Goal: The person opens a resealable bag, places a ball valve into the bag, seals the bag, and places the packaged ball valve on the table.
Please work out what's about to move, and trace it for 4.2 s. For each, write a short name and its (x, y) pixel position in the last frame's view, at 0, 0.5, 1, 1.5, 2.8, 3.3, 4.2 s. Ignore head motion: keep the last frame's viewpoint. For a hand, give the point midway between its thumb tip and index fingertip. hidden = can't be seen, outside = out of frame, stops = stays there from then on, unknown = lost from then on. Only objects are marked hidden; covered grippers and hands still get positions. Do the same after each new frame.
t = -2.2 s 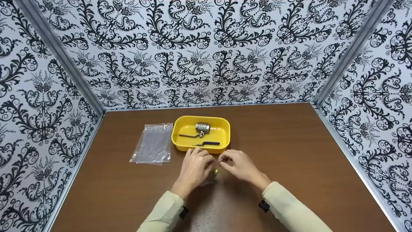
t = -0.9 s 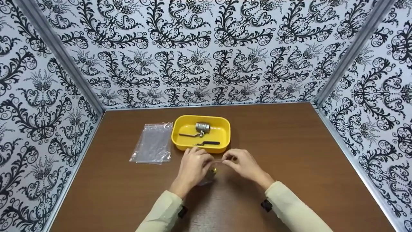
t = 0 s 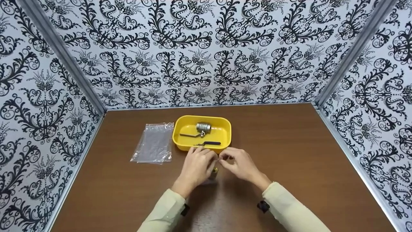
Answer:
clear bag containing a brass ball valve: (213, 173) (215, 168) (215, 166) (215, 166) (211, 167) (214, 165) (218, 165)
left hand: (218, 161) (211, 158) (204, 156) (199, 158) (210, 153) (211, 152) (202, 152)
right hand: (220, 162) (222, 157) (225, 156) (228, 155) (220, 165) (218, 164) (228, 162)

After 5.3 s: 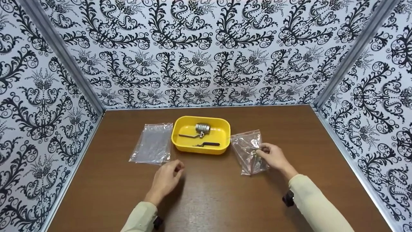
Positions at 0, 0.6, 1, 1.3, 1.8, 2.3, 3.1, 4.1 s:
clear bag containing a brass ball valve: (248, 152) (259, 146) (260, 146) (261, 145) stops
left hand: (184, 171) (185, 173) (185, 174) (187, 173) (186, 173) (170, 163) (173, 155) (167, 158)
right hand: (259, 151) (268, 147) (270, 145) (272, 144) (274, 144) (275, 138) (231, 162) (224, 169)

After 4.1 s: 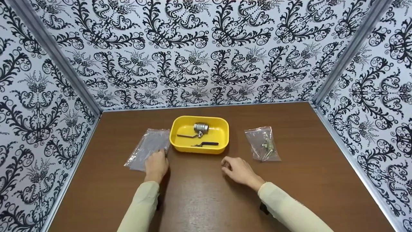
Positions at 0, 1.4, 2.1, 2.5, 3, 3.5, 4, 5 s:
clear resealable bag: (150, 150) (158, 158) (162, 165) (163, 165) (168, 167) (167, 168) (167, 182) (196, 185)
clear resealable bag: hidden (143, 148) (148, 152) (148, 153) (149, 157) stops
left hand: (165, 159) (156, 149) (150, 152) (149, 153) (151, 153) (148, 154) (156, 162) (188, 164)

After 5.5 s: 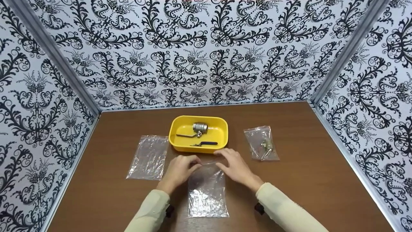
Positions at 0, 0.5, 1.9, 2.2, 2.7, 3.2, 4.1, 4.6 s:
clear resealable bag: (207, 189) (215, 190) (220, 191) (215, 191) (207, 188) (201, 179) (206, 177) (207, 176)
left hand: (203, 166) (210, 167) (212, 165) (211, 162) stops

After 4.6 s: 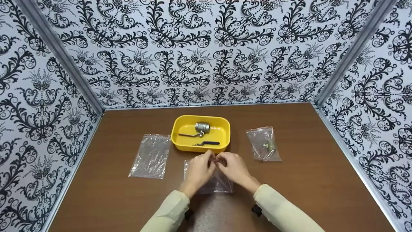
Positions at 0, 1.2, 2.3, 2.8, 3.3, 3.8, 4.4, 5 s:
clear resealable bag: (209, 176) (197, 169) (202, 172) (201, 173) (201, 174) (195, 171) (190, 170) (188, 169)
left hand: (214, 162) (212, 154) (209, 166) (212, 165) (209, 165) (203, 162) (201, 161) (197, 160)
right hand: (217, 164) (222, 176) (226, 173) (223, 171) (223, 170) (220, 151) (203, 149) (208, 144)

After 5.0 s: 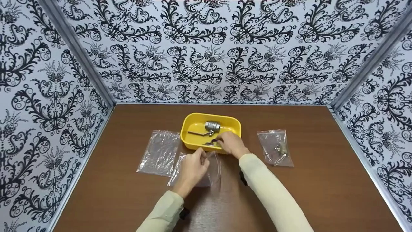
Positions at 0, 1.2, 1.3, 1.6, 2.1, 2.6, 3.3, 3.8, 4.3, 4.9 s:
clear resealable bag: (196, 169) (198, 168) (198, 167) (198, 168) (200, 168) (203, 169) (205, 172) (206, 174) (215, 171) (218, 165)
small silver ball valve with dark blue handle: (213, 142) (212, 138) (213, 137) (214, 138) (223, 142) (226, 158) (221, 177) (219, 181) (217, 179) (215, 176)
left hand: (206, 160) (208, 158) (208, 158) (208, 158) (210, 158) (212, 158) (218, 160) (219, 161) (220, 157) (217, 150)
right hand: (217, 144) (215, 142) (216, 142) (218, 142) (226, 145) (229, 159) (225, 175) (224, 180) (220, 172) (224, 168)

